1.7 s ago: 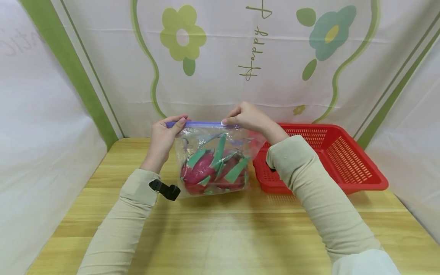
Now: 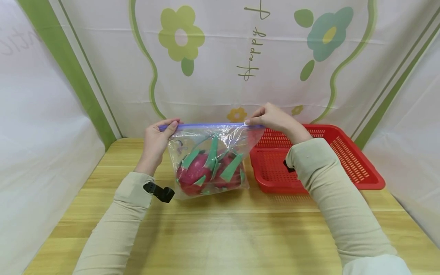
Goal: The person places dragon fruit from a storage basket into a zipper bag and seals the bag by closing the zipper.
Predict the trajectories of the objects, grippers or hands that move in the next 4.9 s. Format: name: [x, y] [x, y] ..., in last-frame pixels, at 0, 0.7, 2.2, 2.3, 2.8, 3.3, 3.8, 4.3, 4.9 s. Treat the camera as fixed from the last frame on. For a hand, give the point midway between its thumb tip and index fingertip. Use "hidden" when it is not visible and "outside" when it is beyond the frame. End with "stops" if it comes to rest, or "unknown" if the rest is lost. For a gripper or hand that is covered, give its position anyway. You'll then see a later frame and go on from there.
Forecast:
clear zipper bag with dragon fruit: [211, 160] [210, 161] [208, 169] [207, 169] [207, 169] [206, 167] [210, 164] [212, 168] [211, 170]
left hand: [177, 120] [173, 123] [176, 146] [179, 146] [187, 151] [187, 155] [185, 150] [189, 159] [192, 166]
right hand: [248, 124] [255, 124] [236, 144] [236, 140] [229, 149] [224, 153] [232, 141] [227, 151] [228, 157]

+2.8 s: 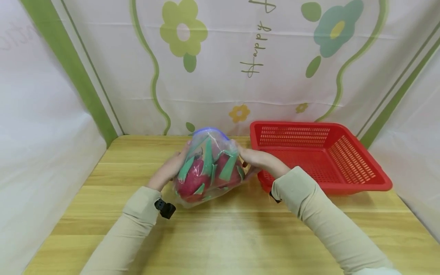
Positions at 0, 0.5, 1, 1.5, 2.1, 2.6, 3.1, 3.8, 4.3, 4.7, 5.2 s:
clear zipper bag with dragon fruit: [209, 168] [208, 166] [212, 163] [214, 167] [213, 169] [212, 170] [212, 174] [202, 169] [191, 159] [185, 159] [187, 160]
left hand: [189, 149] [188, 153] [186, 148] [191, 157] [194, 165] [194, 167] [199, 168] [185, 158] [172, 150] [165, 151] unknown
right hand: [231, 148] [226, 152] [235, 140] [229, 150] [230, 156] [230, 155] [232, 162] [224, 161] [212, 154] [207, 154] [208, 159]

